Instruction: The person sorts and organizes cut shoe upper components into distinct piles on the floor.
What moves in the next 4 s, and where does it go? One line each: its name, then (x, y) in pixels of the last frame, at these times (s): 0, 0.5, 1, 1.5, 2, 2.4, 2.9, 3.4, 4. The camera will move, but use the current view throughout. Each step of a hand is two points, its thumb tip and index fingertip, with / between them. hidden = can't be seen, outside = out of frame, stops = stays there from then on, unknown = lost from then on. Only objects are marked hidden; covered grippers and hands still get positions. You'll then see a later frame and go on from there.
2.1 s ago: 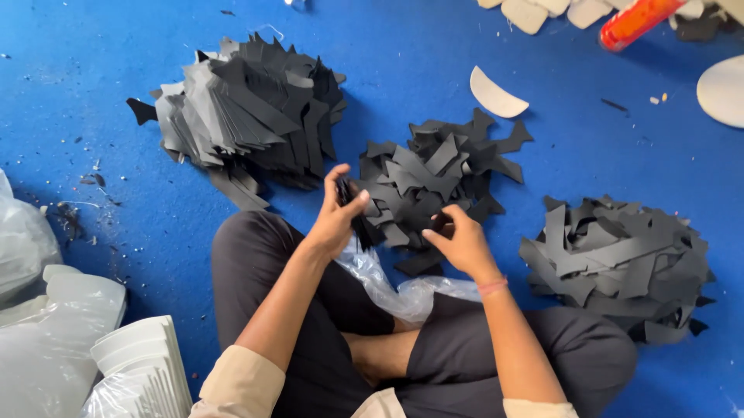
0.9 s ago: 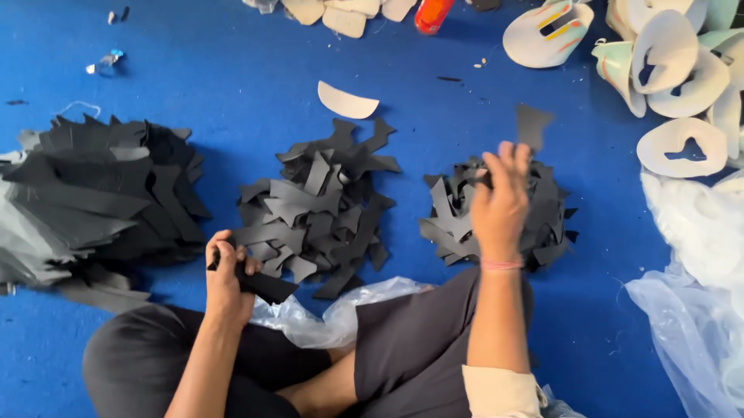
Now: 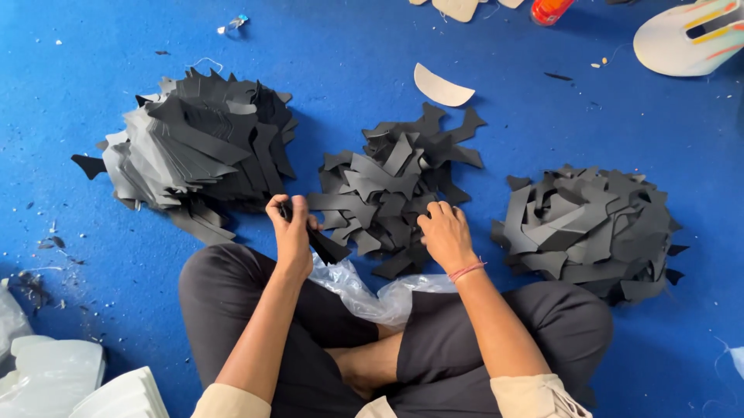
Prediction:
stack of black cut strips: (312, 235) (321, 237) (318, 237) (322, 237) (313, 239) (318, 240) (319, 238) (321, 242) (347, 232)
black cut strip: hidden (464, 221) (465, 226) (670, 204) hidden hidden hidden hidden hidden
black cut strip: hidden hidden hidden hidden hidden hidden hidden (378, 217) (373, 232)
left hand: (295, 198)/(289, 198) (302, 195)/(305, 192) (302, 195)/(305, 193) (307, 195)/(309, 193) (300, 196)/(299, 192) (310, 197)/(307, 194) (311, 197)/(309, 193) (322, 203)/(318, 196) (353, 222)/(341, 187)
right hand: (424, 234)/(423, 225) (436, 227)/(434, 221) (434, 234)/(430, 229) (635, 211)/(652, 199) (409, 251)/(406, 244) (422, 247)/(415, 239) (413, 228)/(411, 225) (387, 225)/(393, 205) (382, 225)/(376, 230)

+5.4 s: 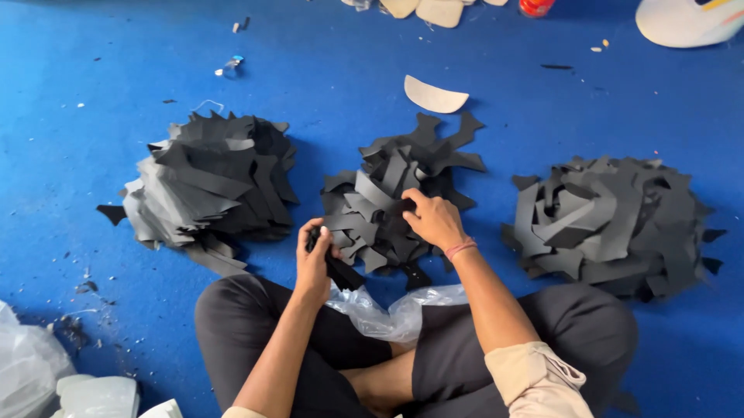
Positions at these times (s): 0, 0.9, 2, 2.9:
stack of black cut strips: (334, 262) (356, 267) (366, 272) (331, 257)
black cut strip: (407, 204) (384, 274) (391, 283) (625, 176)
left hand: (326, 231)/(323, 222) (373, 265)/(364, 243) (384, 272)/(372, 245) (311, 245)/(309, 215)
right hand: (404, 213)/(404, 195) (385, 268)/(383, 236) (392, 263)/(386, 255) (617, 182)/(629, 187)

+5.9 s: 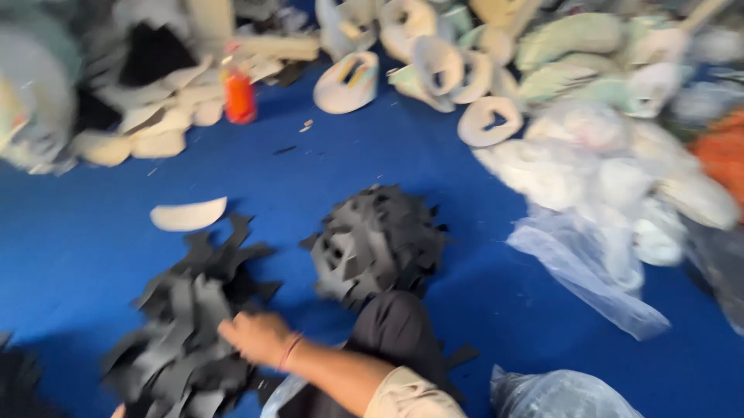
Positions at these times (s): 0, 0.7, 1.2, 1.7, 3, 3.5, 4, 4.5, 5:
black cut strip: hidden (247, 361) (254, 364) outside hidden hidden hidden hidden hidden
black cut strip: hidden hidden hidden hidden (217, 338) (240, 266) hidden hidden hidden
left hand: (146, 417)/(137, 372) outside/(116, 415) (130, 415)/(128, 394) (183, 410)/(161, 390) outside/(87, 416) (114, 412)/(110, 405) (119, 416)/(104, 412) (120, 416)/(113, 410) (137, 412)/(124, 404)
right hand: (240, 344)/(228, 326) (229, 315)/(228, 288) (239, 357)/(250, 322) outside/(198, 408) (226, 362)/(210, 345) (276, 258)/(269, 255) (281, 294)/(294, 284) (234, 329)/(235, 303) (229, 321)/(228, 293)

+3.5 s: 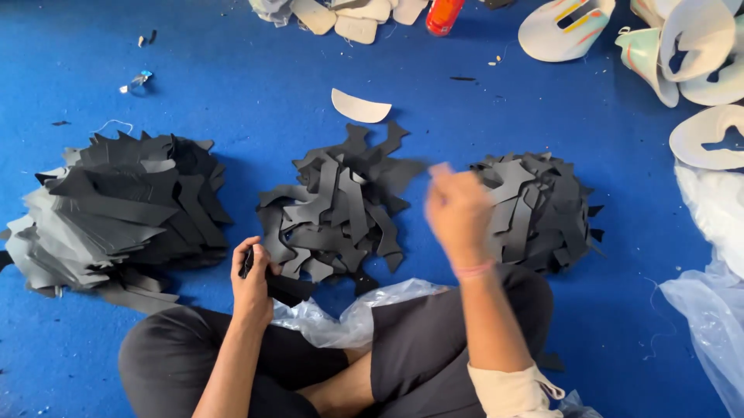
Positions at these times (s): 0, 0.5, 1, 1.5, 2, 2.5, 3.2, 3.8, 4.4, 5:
stack of black cut strips: (274, 282) (272, 285) (274, 284) (277, 282) (272, 273) (272, 272) (288, 286) (281, 284) (283, 282) (294, 283)
black cut strip: (352, 203) (352, 203) (352, 203) (350, 202) (289, 270) (294, 277) hidden hidden hidden hidden
black cut strip: hidden hidden hidden hidden hidden hidden hidden hidden (354, 240) (328, 288)
left hand: (262, 246)/(259, 240) (265, 251)/(254, 242) (263, 251)/(258, 244) (277, 255)/(268, 244) (277, 258)/(261, 243) (284, 264)/(260, 242) (258, 258)/(261, 242) (277, 260)/(265, 240) (287, 260)/(276, 244) (317, 276)/(303, 259)
right hand: (441, 181)/(436, 175) (416, 216)/(429, 212) (360, 227)/(368, 204) (356, 217)/(364, 193) (306, 272)/(302, 275) (308, 277)/(311, 283) (452, 196)/(458, 184) (382, 226)/(390, 216) (349, 235)/(349, 229) (324, 275)/(311, 269)

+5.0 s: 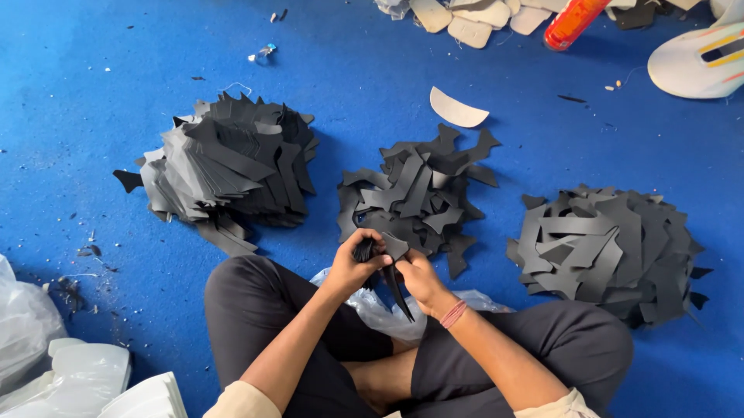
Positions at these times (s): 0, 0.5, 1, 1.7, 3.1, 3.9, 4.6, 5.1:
stack of black cut strips: (367, 260) (368, 267) (371, 268) (374, 261) (389, 277) (402, 295) (407, 298) (392, 270)
white crescent-shaped piece: (457, 110) (457, 110) (457, 110) (457, 110) (450, 103) (399, 127) hidden hidden
black cut strip: hidden hidden hidden hidden hidden hidden (365, 174) (467, 219)
left hand: (389, 259)/(380, 240) (391, 264)/(377, 254) (384, 265)/(378, 250) (395, 265)/(382, 237) (408, 262)/(412, 245) (426, 280)/(439, 257) (431, 284)/(442, 262) (399, 248)/(398, 224)
right hand: (394, 261)/(383, 252) (396, 257)/(387, 254) (390, 250)/(397, 252) (402, 251)/(407, 254) (479, 122)/(485, 105) (442, 123)/(442, 129) (370, 199)/(368, 201) (456, 216)/(455, 206)

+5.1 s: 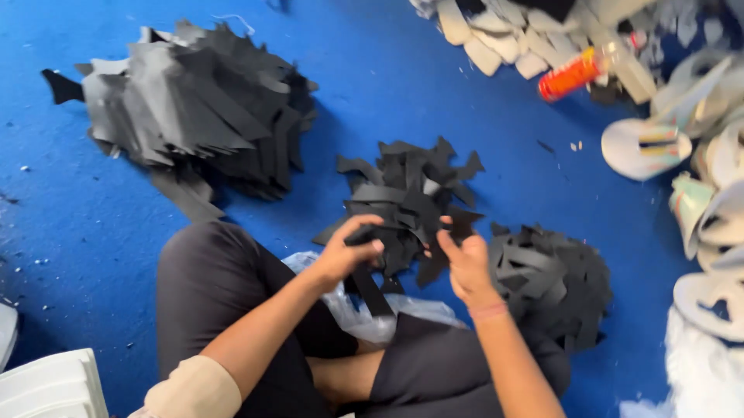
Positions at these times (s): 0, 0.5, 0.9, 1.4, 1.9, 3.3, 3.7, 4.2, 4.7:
stack of black cut strips: (365, 269) (347, 251) (343, 269) (341, 260) (347, 260) (342, 254) (341, 254) (351, 250) (348, 254)
black cut strip: (449, 238) (547, 230) hidden hidden hidden hidden hidden hidden hidden
black cut strip: hidden hidden hidden (396, 236) (378, 261) hidden hidden hidden hidden
left hand: (380, 250)/(381, 224) (357, 229)/(355, 210) (364, 244)/(365, 244) (358, 242)/(353, 227) (364, 245)/(358, 229) (361, 233)/(353, 219) (347, 228)/(350, 210) (368, 243)/(362, 216) (358, 231)/(354, 212)
right hand: (440, 232)/(440, 222) (548, 241)/(547, 235) (518, 239)/(521, 240) (393, 242)/(408, 232) (375, 265)/(367, 257) (382, 250)/(385, 241) (409, 262)/(417, 222) (414, 239)/(418, 230) (387, 256)/(389, 246)

